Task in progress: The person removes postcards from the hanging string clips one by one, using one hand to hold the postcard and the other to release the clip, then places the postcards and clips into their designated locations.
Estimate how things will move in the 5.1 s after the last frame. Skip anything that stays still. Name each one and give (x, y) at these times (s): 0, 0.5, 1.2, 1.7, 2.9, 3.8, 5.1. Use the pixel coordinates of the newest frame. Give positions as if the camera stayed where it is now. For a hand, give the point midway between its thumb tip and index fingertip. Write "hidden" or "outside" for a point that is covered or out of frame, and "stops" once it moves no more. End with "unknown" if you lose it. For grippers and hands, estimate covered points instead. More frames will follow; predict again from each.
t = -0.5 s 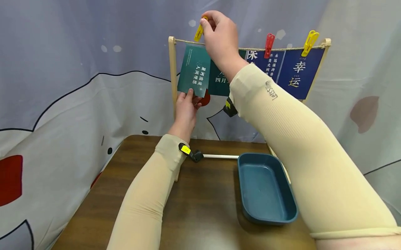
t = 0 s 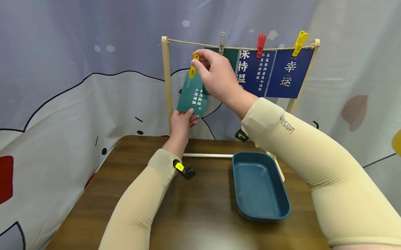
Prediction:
green postcard with sideways text: (194, 93) (188, 127) (192, 167) (189, 181) (197, 187) (197, 185) (195, 190)
yellow clothespin: (194, 67) (210, 116) (244, 161) (253, 168) (254, 170) stops
left hand: (188, 108) (179, 141) (180, 179) (177, 193) (185, 192) (193, 193) (189, 198)
right hand: (190, 60) (204, 112) (235, 156) (247, 169) (251, 174) (254, 172) (252, 168)

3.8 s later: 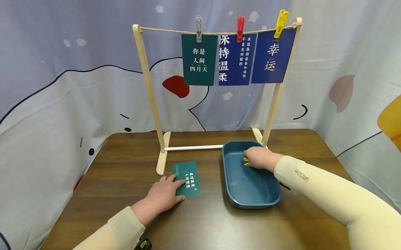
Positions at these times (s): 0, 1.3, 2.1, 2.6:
left hand: (184, 188) (180, 193) (176, 160) (181, 104)
right hand: (245, 162) (243, 158) (234, 121) (219, 80)

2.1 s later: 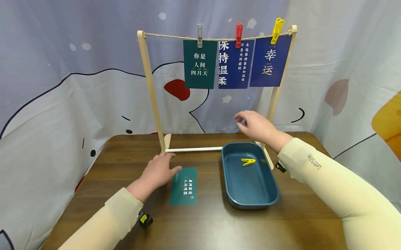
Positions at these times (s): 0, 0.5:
left hand: (177, 160) (182, 106)
right hand: (233, 122) (219, 83)

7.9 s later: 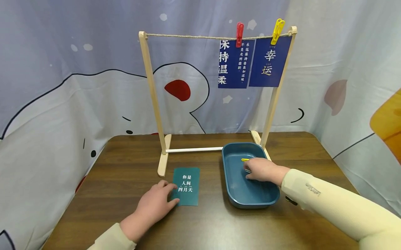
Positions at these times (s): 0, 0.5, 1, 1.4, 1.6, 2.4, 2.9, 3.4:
left hand: (177, 193) (186, 194) (185, 193) (184, 194) (183, 194) (185, 177) (192, 129) (206, 96)
right hand: (244, 175) (245, 175) (247, 173) (247, 172) (247, 170) (242, 145) (247, 103) (253, 55)

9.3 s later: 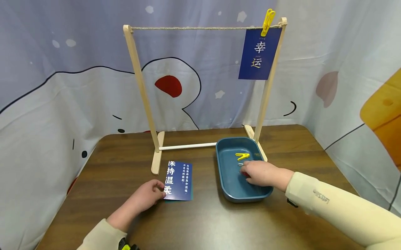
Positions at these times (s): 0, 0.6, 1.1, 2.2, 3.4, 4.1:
red clothespin: (243, 165) (245, 176) (247, 178) (247, 177) (250, 178) (250, 178)
left hand: (164, 190) (164, 191) (166, 191) (173, 191) (180, 148) (221, 86)
right hand: (242, 176) (240, 177) (244, 177) (243, 177) (246, 127) (276, 35)

